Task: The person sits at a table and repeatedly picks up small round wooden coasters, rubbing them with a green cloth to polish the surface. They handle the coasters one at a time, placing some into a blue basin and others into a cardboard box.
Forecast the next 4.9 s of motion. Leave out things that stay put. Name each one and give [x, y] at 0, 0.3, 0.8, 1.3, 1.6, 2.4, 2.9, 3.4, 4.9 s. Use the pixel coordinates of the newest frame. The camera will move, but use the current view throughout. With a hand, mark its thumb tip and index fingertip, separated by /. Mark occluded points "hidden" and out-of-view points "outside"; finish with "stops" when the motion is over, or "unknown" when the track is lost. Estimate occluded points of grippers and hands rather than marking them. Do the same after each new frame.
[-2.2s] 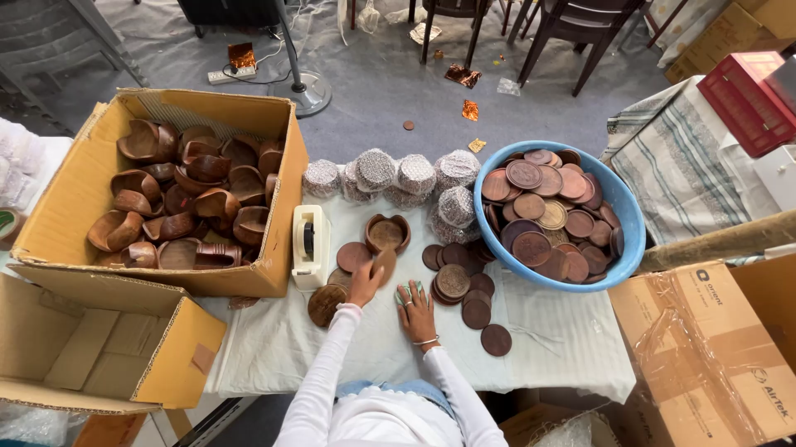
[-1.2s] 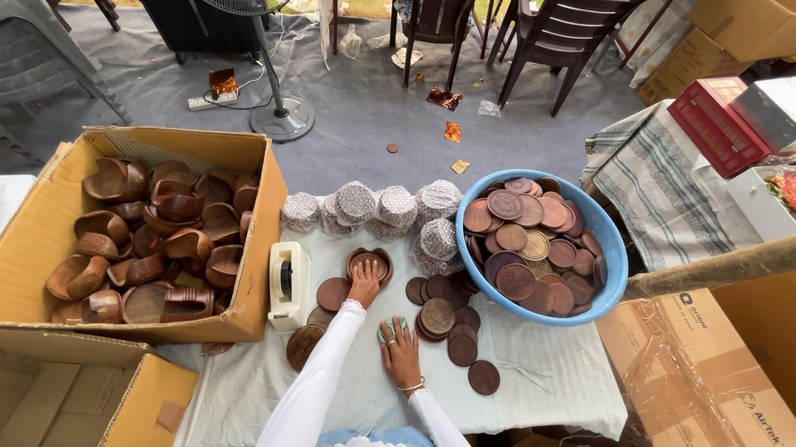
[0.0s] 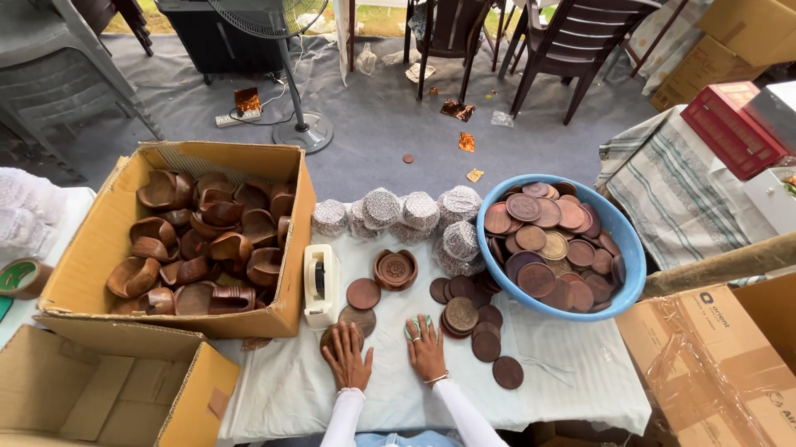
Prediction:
dark brown wooden coaster: [341, 341] [341, 341] [341, 341] [341, 341] [341, 341] [387, 323] [399, 327] stops
small green polishing cloth: [417, 328] [417, 328] [417, 328] [417, 328] [417, 328] [423, 318] [410, 318] [414, 324] [400, 325]
left hand: [373, 344]/[355, 319] [370, 346]/[366, 321] [372, 353]/[371, 326] [372, 350]/[370, 324] [370, 348]/[366, 323] [367, 306]/[377, 310] [383, 316]/[394, 312] [382, 321]/[393, 316] [381, 309]/[390, 311]
right hand: [409, 340]/[408, 318] [411, 340]/[410, 318] [413, 341]/[411, 318] [412, 341]/[410, 317] [411, 340]/[411, 315] [416, 323]/[418, 306] [405, 326]/[406, 306] [412, 335]/[411, 313] [400, 330]/[398, 308]

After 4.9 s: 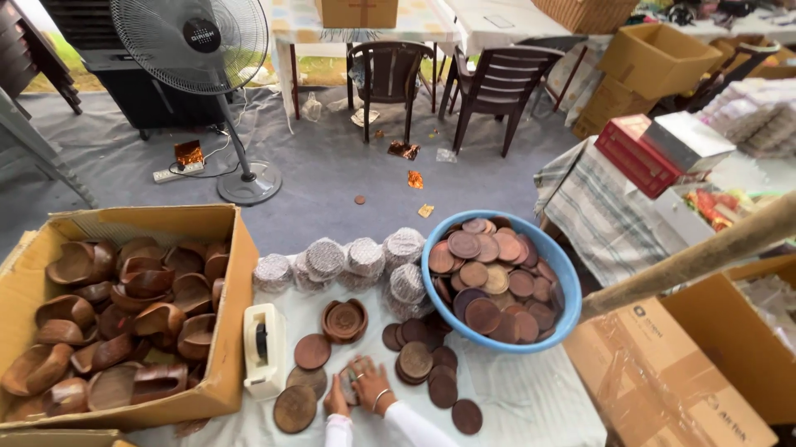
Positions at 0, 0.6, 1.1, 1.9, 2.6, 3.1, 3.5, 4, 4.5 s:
small green polishing cloth: [352, 380] [340, 381] [360, 376] [337, 382] [339, 378] [335, 382] [351, 374] [362, 380] [344, 398]
right hand: [353, 385]/[349, 359] [344, 386]/[337, 362] [357, 378]/[356, 362] [338, 386]/[336, 362] [344, 378]/[345, 354] [337, 396]/[331, 370] [355, 382]/[350, 363] [373, 392]/[355, 369] [355, 407]/[339, 391]

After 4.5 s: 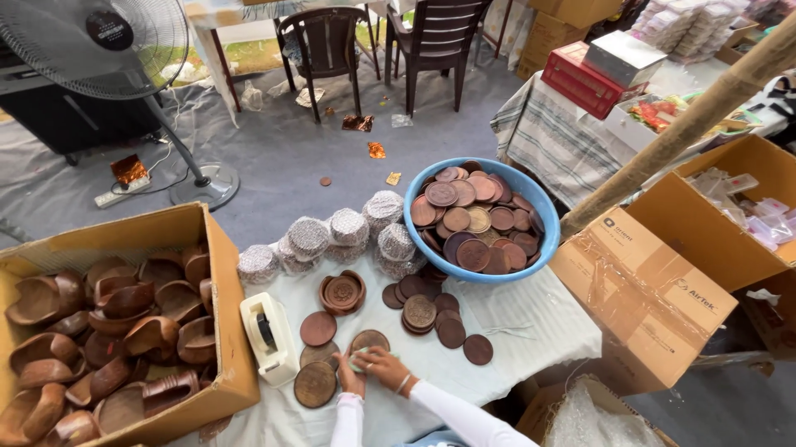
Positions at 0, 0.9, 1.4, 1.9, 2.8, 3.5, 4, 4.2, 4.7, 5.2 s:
small green polishing cloth: [358, 361] [356, 354] [355, 352] [366, 351] [364, 342] [356, 353] [357, 355] [356, 354] [374, 344] [381, 344]
left hand: [332, 349]/[351, 336] [333, 347]/[355, 334] [330, 345]/[355, 333] [340, 343]/[353, 335] [333, 349]/[356, 338] [332, 351]/[355, 337] [330, 350]/[354, 334] [330, 349]/[354, 334] [339, 346]/[356, 338] [363, 342]/[364, 332]
right hand: [371, 367]/[352, 356] [365, 350]/[355, 328] [362, 349]/[353, 330] [372, 368]/[356, 350] [365, 347]/[360, 325] [361, 351]/[355, 329] [368, 353]/[360, 330] [364, 355]/[356, 333] [374, 352]/[372, 327] [379, 358]/[375, 334]

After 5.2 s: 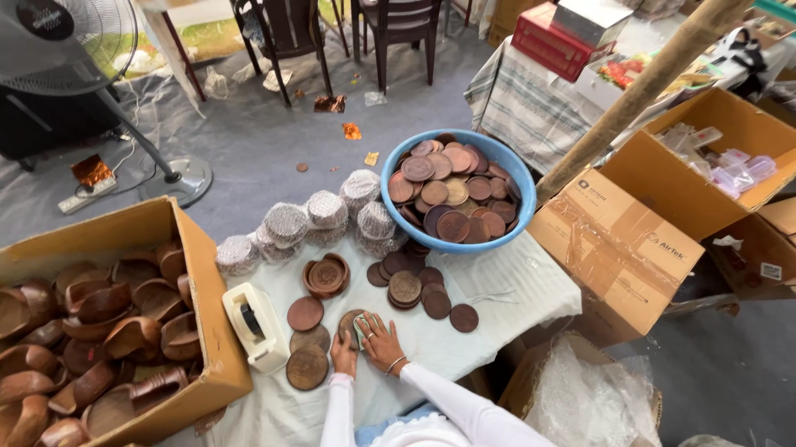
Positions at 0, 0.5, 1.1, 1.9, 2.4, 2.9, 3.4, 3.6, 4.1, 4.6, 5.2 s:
dark brown wooden coaster: [357, 328] [350, 326] [353, 326] [353, 324] [351, 328] [346, 329] [356, 332] [358, 344] [354, 342] [359, 341] [366, 335]
small green polishing cloth: [362, 327] [349, 320] [355, 320] [363, 313] [350, 319] [344, 316] [368, 316] [354, 325] [350, 327] [365, 326] [371, 319]
left hand: [345, 326]/[346, 317] [345, 330]/[343, 315] [348, 337]/[348, 320] [357, 333]/[349, 323] [358, 332]/[347, 323] [353, 333]/[348, 332] [358, 337]/[347, 329] [361, 336]/[354, 332] [364, 341]/[355, 336] [366, 338]/[353, 336] [371, 336]/[359, 338]
right hand: [361, 341]/[355, 318] [352, 323]/[340, 309] [361, 326]/[348, 312] [361, 316]/[356, 308] [351, 327]/[341, 316] [345, 336]/[331, 320] [362, 318]/[363, 311] [357, 333]/[346, 327] [354, 339]/[335, 325] [365, 322]/[361, 320] [367, 320]/[362, 316]

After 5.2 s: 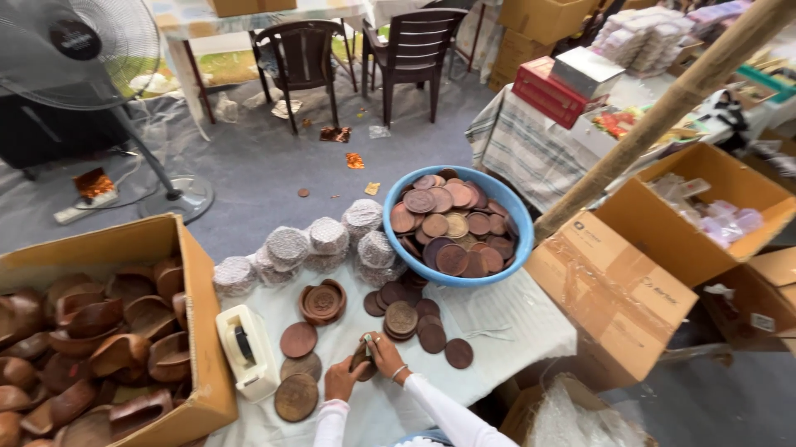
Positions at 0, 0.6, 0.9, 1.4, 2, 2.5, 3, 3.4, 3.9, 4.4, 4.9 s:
dark brown wooden coaster: [363, 359] [358, 359] [351, 358] [350, 359] [361, 365] [358, 354] [352, 352] [352, 347] [351, 356] stops
small green polishing cloth: [369, 343] [364, 347] [353, 345] [353, 345] [361, 342] [367, 344] [359, 341] [364, 336] [352, 344] stops
right hand: [365, 343]/[360, 339] [363, 345]/[355, 340] [359, 359]/[341, 353] [353, 359]/[341, 350] [363, 344]/[355, 336] [366, 343]/[361, 335] [357, 338]/[350, 333] [363, 337]/[357, 333] [355, 352]/[344, 346] [353, 356]/[341, 352] [353, 344]/[345, 336]

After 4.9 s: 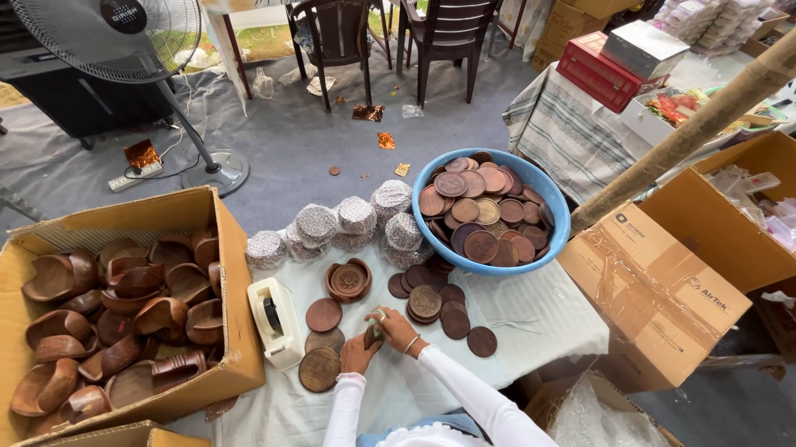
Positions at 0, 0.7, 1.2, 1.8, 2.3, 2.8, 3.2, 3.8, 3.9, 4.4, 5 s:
small green polishing cloth: [376, 319] [383, 322] [378, 323] [380, 329] [366, 327] [382, 325] [371, 320] [386, 319] [384, 319] [373, 331] [367, 344]
left hand: [382, 339]/[373, 336] [387, 348]/[375, 348] [382, 340]/[371, 342] [384, 343]/[373, 335] [381, 342]/[369, 344] [381, 342]/[374, 334] [380, 341]/[370, 340] [383, 340]/[374, 335] [382, 343]/[371, 340] [383, 345]/[372, 348] [343, 330]/[358, 330]
right hand: [375, 322]/[368, 314] [380, 321]/[378, 315] [377, 323]/[370, 319] [378, 334]/[373, 327] [371, 339]/[359, 334] [375, 321]/[374, 316] [372, 326]/[362, 315] [380, 316]/[379, 310] [381, 315]/[380, 309] [370, 341]/[364, 330] [366, 364]/[359, 335]

